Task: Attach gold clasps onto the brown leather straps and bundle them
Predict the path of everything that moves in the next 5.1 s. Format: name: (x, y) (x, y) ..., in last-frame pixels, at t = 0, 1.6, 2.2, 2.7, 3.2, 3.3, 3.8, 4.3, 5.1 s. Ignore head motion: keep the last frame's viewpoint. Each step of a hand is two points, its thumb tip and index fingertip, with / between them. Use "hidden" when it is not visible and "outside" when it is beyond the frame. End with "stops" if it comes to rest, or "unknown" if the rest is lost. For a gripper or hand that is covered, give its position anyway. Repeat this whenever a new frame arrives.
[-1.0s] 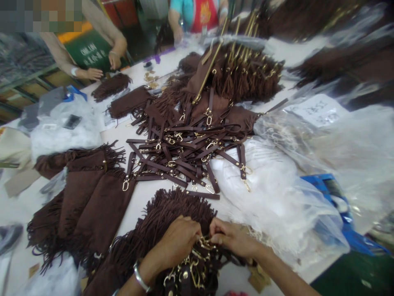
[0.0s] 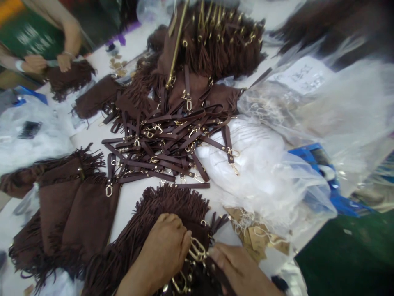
brown leather strap with gold clasp: (217, 271) (207, 266) hidden hidden hidden hidden hidden hidden hidden
brown leather strap with gold clasp: (195, 186) (195, 186) (195, 186) (190, 180) (199, 182) (202, 181) (224, 215) (223, 247) (214, 235)
left hand: (191, 230)/(186, 241) (199, 225)/(197, 227) (198, 234)/(199, 232) (197, 226)/(201, 228) (198, 232)/(200, 233) (198, 231)/(201, 233) (198, 230)/(203, 231) (197, 229)/(201, 230) (196, 229)/(200, 233)
right hand: (210, 251)/(210, 271) (211, 257)/(200, 255) (202, 229)/(206, 235) (190, 188)/(183, 188) (193, 185)/(191, 181) (196, 186)/(193, 180) (210, 206)/(202, 203) (212, 221)/(208, 230) (213, 230)/(205, 231)

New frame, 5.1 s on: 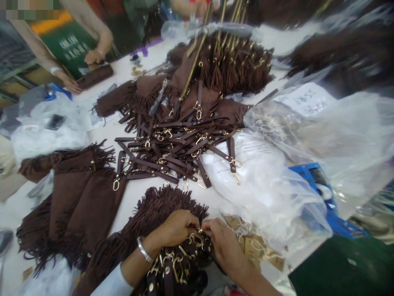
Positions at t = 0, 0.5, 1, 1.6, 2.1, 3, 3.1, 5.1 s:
brown leather strap with gold clasp: (211, 240) (209, 241) (207, 242) (207, 243) (216, 259) hidden hidden hidden
left hand: (194, 231)/(198, 235) (194, 231)/(200, 237) (193, 232)/(198, 237) (191, 231)/(193, 236) (202, 227)/(193, 234) (203, 236)/(190, 244) (205, 236)/(190, 243) (206, 228)/(207, 223)
right hand: (210, 233)/(203, 234) (211, 234)/(204, 238) (209, 239)/(201, 242) (207, 232)/(201, 234) (203, 263)/(199, 263) (210, 262)/(207, 269) (211, 253)/(207, 257) (185, 184)/(182, 190)

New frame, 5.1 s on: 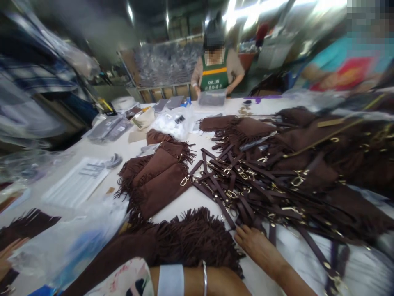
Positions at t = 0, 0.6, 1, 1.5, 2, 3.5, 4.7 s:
brown leather strap with gold clasp: (240, 226) (263, 259) outside outside outside outside hidden
right hand: (247, 240)/(238, 243) (260, 251)/(250, 254) outside outside outside outside outside

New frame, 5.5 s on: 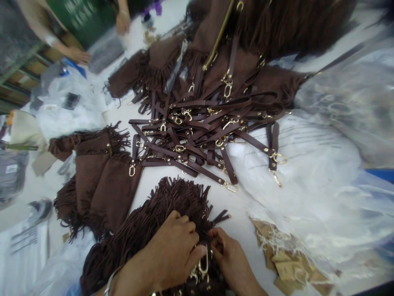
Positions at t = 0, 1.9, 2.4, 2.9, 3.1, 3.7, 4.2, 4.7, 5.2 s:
brown leather strap with gold clasp: (135, 150) (135, 150) (135, 149) (190, 200) (236, 231) (233, 249) (230, 255) (241, 248) (229, 254)
right hand: (213, 248)/(208, 238) (157, 187)/(160, 189) (123, 174)/(123, 178) (122, 186)/(136, 186) (188, 204)/(193, 209) (213, 233)/(211, 237) (217, 240)/(212, 242) (218, 243)/(212, 242) (224, 252)/(216, 249)

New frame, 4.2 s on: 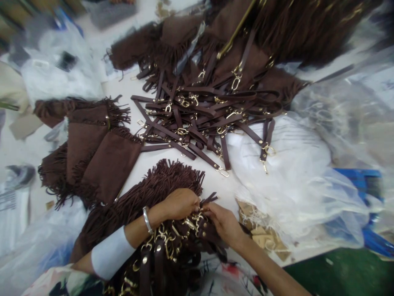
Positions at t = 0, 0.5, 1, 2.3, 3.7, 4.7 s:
brown leather strap with gold clasp: (217, 225) (226, 220) (217, 222) hidden hidden hidden
brown leather strap with gold clasp: (206, 159) (206, 159) (206, 159) (206, 159) (204, 161) (226, 195)
right hand: (208, 212)/(203, 213) (207, 216)/(203, 214) (212, 222)/(205, 219) (207, 202)/(203, 205) (208, 178)/(202, 177) (208, 206)/(204, 208)

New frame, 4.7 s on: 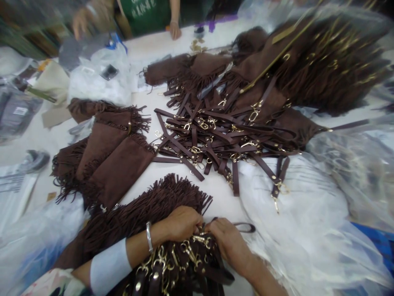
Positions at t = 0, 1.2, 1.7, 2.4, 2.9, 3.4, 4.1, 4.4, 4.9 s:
brown leather strap with gold clasp: (231, 227) (227, 255) (227, 255) hidden hidden hidden hidden hidden hidden
brown leather strap with gold clasp: hidden hidden hidden hidden hidden hidden (218, 208) (212, 206) (231, 223)
left hand: (196, 229)/(198, 232) (205, 230)/(196, 234) (203, 227)/(195, 217) (201, 243)/(198, 248) (196, 228)/(198, 226) (196, 229)/(195, 229) (190, 235)/(193, 235) (193, 229)/(194, 230) (196, 228)/(197, 228)

